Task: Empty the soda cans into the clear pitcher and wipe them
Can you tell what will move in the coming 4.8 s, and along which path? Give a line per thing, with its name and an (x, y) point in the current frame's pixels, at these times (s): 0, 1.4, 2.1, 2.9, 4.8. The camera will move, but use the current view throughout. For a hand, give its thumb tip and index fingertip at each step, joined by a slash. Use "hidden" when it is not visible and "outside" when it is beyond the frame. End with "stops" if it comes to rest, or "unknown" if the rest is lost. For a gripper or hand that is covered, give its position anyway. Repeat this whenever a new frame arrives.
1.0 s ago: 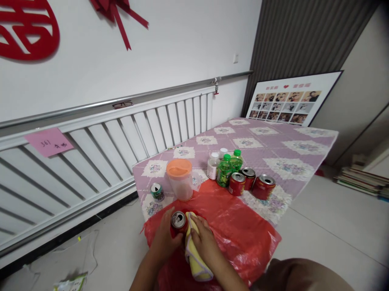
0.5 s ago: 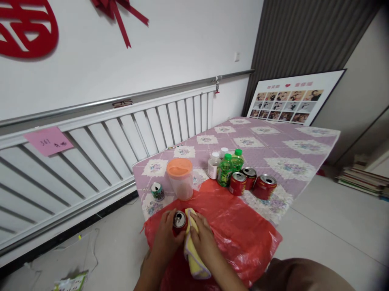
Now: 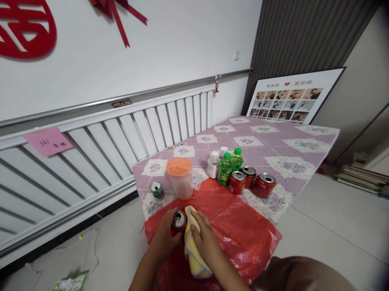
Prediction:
red soda can: (178, 223) (179, 224) (178, 225) (179, 225) (198, 225)
yellow cloth: (194, 251) (194, 253) (194, 254) (194, 255) (198, 258)
right hand: (194, 225)/(190, 210) (194, 228)/(188, 214) (194, 228)/(188, 214) (193, 229)/(187, 214) (205, 246)/(206, 212)

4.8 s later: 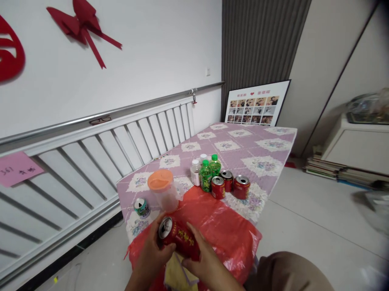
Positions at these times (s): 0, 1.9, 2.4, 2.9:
red soda can: (179, 238) hidden (235, 201) hidden
right hand: (186, 260)/(187, 222) (253, 221)/(248, 212) (250, 219)/(244, 211) (248, 221)/(241, 207)

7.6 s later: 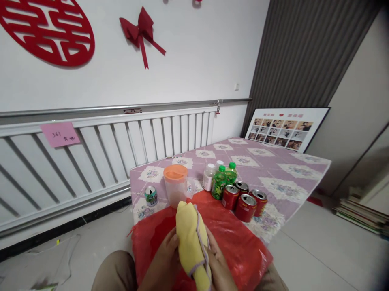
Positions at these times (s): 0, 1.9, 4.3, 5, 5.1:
yellow cloth: (193, 242) (220, 236) (211, 221) (211, 226) (211, 227)
green soda can: (151, 196) (151, 196) (150, 197) (156, 212) (160, 219)
left hand: (180, 232)/(186, 226) (149, 236)/(146, 229) (152, 205)/(149, 190) (158, 225)/(154, 203) (162, 234)/(159, 206)
right hand: (203, 242)/(200, 221) (224, 231)/(221, 215) (218, 230)/(218, 218) stops

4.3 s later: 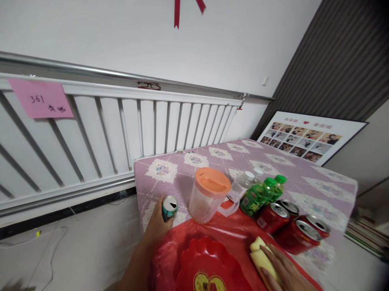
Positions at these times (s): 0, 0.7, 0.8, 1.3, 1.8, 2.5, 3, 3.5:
yellow cloth: (264, 262) (267, 271) (267, 272) (266, 271) (270, 280) outside stops
green soda can: (169, 209) (187, 242) (196, 256) (215, 281) (214, 279) (212, 281) (211, 281) (209, 280)
clear pitcher with orange lid: (208, 196) (208, 196) (208, 196) (208, 196) (208, 196) (208, 196) (212, 196) (259, 234)
left hand: (170, 217)/(164, 196) (186, 258)/(178, 221) (194, 274)/(185, 227) outside/(214, 254) outside/(211, 252) outside/(209, 254) outside/(207, 253) outside/(205, 252)
right hand: (264, 269)/(259, 247) (264, 268)/(261, 248) (263, 268)/(261, 248) (263, 267)/(261, 247) (270, 278)/(262, 255) (239, 195)/(230, 200) (240, 188)/(243, 204) (296, 214)/(298, 232)

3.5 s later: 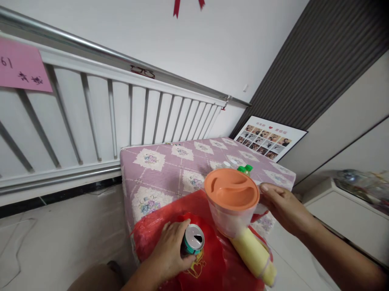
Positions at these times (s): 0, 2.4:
clear pitcher with orange lid: (232, 202) (227, 228)
right hand: (258, 185)/(257, 198) (232, 218)/(247, 223)

